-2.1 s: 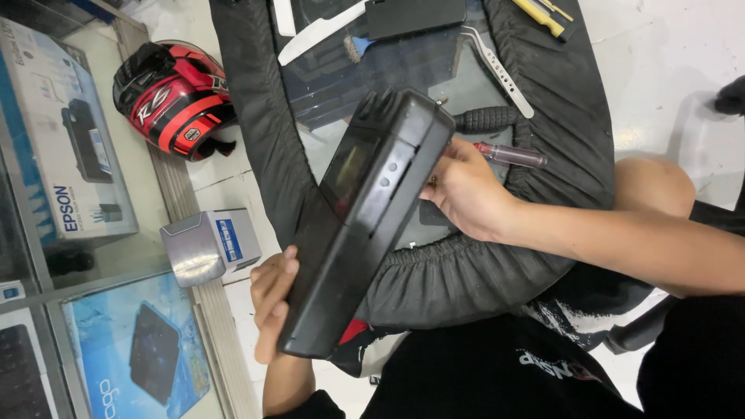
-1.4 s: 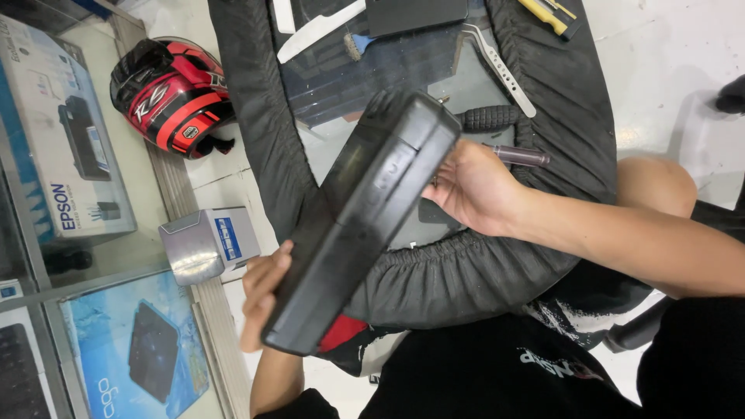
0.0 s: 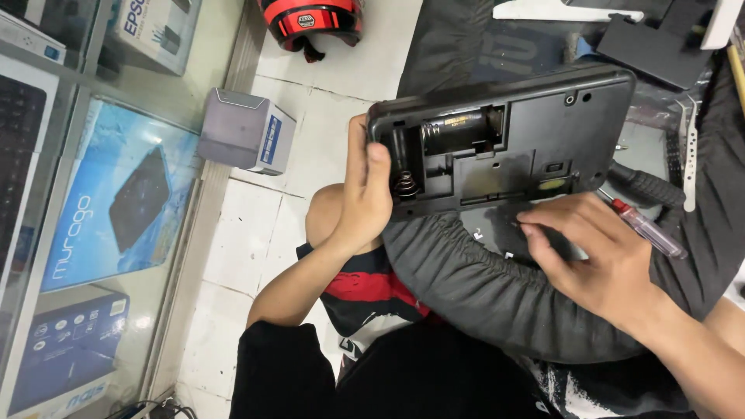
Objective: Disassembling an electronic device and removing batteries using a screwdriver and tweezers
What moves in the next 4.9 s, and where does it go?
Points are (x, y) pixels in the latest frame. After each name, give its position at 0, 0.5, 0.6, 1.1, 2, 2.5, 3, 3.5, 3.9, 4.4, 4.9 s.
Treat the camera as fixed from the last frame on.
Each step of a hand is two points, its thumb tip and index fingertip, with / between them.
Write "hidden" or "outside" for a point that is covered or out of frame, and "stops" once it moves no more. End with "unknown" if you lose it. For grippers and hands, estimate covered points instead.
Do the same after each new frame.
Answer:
left hand: (374, 146)/(391, 128) (365, 146)/(389, 133) (366, 148)/(388, 136) (365, 149)/(387, 138) (360, 154)/(384, 138) (360, 154)/(383, 135) (361, 155)/(384, 133) stops
right hand: (528, 225)/(524, 221) (471, 212)/(469, 198) (472, 210)/(471, 199) (494, 207)/(499, 197) (370, 140)/(382, 151) (378, 126)/(393, 151) (383, 126)/(392, 145) (397, 125)/(399, 150) (393, 123)/(403, 146) (388, 129)/(398, 144) (391, 132)/(399, 148)

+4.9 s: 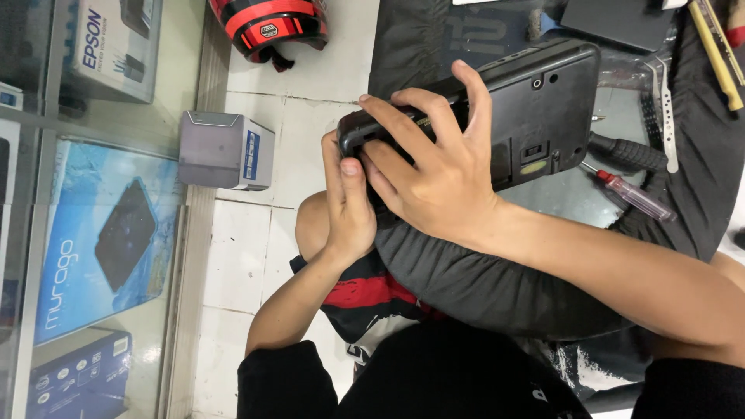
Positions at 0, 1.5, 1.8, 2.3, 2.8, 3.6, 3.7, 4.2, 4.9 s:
left hand: (345, 163)/(364, 140) (346, 158)/(363, 135) (345, 159)/(362, 137) (348, 175)/(361, 142) (349, 177)/(362, 144) (353, 193)/(359, 152) (355, 196)/(358, 152) (363, 208)/(360, 159) (371, 215)/(366, 160)
right hand: (367, 137)/(378, 152) (350, 141)/(371, 134) (350, 143)/(377, 141) (373, 141)/(385, 160) (372, 149)/(384, 162) (381, 158)/(386, 173) (382, 161)/(384, 175) (387, 170)/(389, 191) (393, 177)/(396, 193)

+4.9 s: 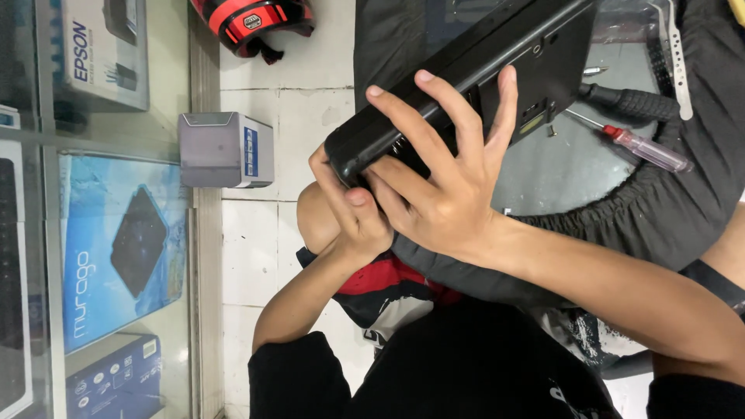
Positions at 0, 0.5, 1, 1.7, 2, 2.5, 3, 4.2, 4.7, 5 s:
left hand: (357, 199)/(352, 144) (352, 194)/(349, 144) (354, 190)/(350, 144) (349, 187)/(349, 143) (349, 182)/(349, 137) (345, 171)/(353, 136) (338, 173)/(345, 136) (340, 179)/(342, 134) stops
right hand: (374, 157)/(383, 174) (370, 162)/(374, 171) (370, 170)/(371, 168) (364, 170)/(374, 158) (351, 176)/(370, 154) (357, 152)/(384, 154) (423, 150)/(433, 161) (358, 141)/(363, 158) (364, 126)/(370, 153) (360, 136)/(373, 153)

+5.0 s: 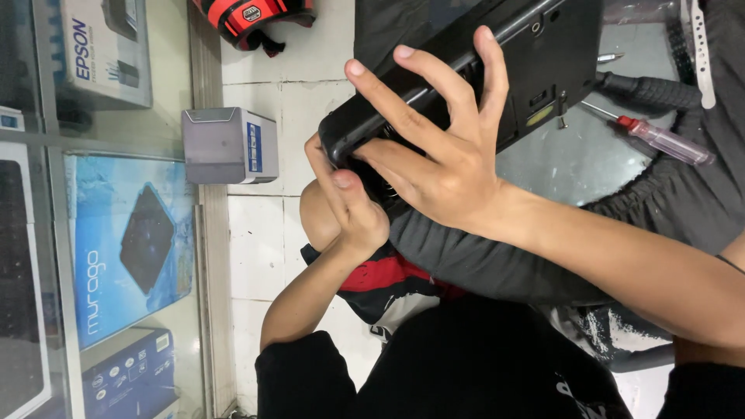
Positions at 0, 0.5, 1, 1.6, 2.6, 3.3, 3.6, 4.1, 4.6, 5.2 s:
left hand: (340, 179)/(344, 134) (341, 181)/(345, 133) (343, 183)/(345, 135) (346, 187)/(349, 139) stops
right hand: (357, 135)/(372, 151) (368, 145)/(366, 149) (380, 157)/(372, 153) (362, 163)/(363, 156) (356, 152)/(376, 153) (358, 152)/(373, 155) (364, 147)/(374, 155) (359, 146)/(372, 155) (377, 144)/(380, 158) (361, 153)/(375, 165)

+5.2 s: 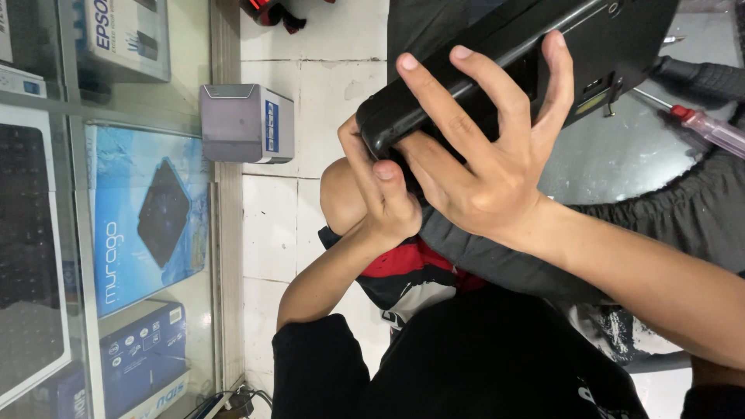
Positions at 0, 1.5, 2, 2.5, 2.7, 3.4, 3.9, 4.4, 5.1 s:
black portable radio: (517, 72) (516, 73) (509, 73) (500, 68) (513, 66) (515, 68) (519, 69) (519, 70) (524, 73)
screwdriver with clear and red handle: (698, 122) (698, 122) (698, 122) outside (565, 197) (453, 170) (467, 165) (466, 166) (516, 176)
left hand: (384, 170)/(384, 123) (381, 166)/(383, 120) (376, 154)/(374, 108) (370, 158)/(356, 111) (374, 171)/(367, 116) (373, 169)/(371, 118) (378, 172)/(372, 119) (378, 173)/(371, 120) (383, 178)/(373, 123)
right hand: (404, 129)/(413, 144) (404, 137)/(402, 138) (662, 105)/(694, 105) outside (609, 222)/(596, 186) (481, 186)/(473, 162) (495, 167)/(479, 150) (494, 167)/(477, 150) (541, 184)/(531, 164)

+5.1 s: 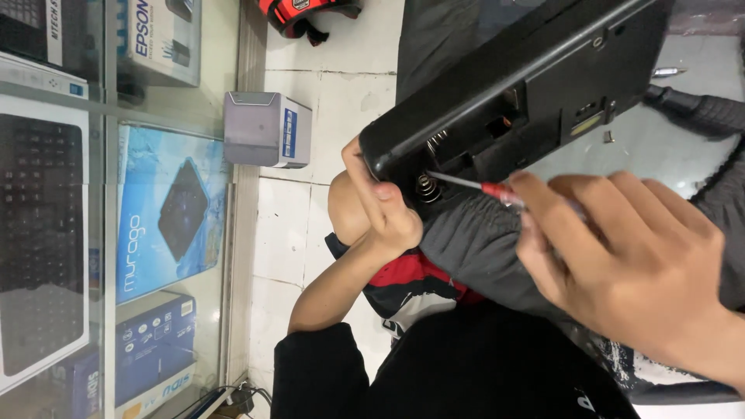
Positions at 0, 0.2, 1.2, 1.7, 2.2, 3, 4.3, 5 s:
black portable radio: (518, 98) (519, 99) (494, 109) (497, 105) (497, 105) (498, 110) (490, 132) (491, 131)
screwdriver with clear and red handle: (506, 194) (504, 211) (426, 223) (431, 223) (438, 229) (435, 221) (439, 228) (443, 223)
left hand: (380, 189)/(377, 137) (382, 192)/(377, 140) (386, 193)/(383, 136) (387, 191)/(383, 134) (385, 192)/(383, 135) (394, 198)/(388, 135) (399, 203)/(393, 139) (398, 203)/(392, 138)
right hand: (528, 203)/(519, 184) (538, 225)/(511, 208) (495, 218)/(465, 197) (504, 223)/(476, 199) (511, 231)/(484, 207) (504, 209)/(470, 194) (511, 206)/(467, 200) (515, 201)/(467, 194)

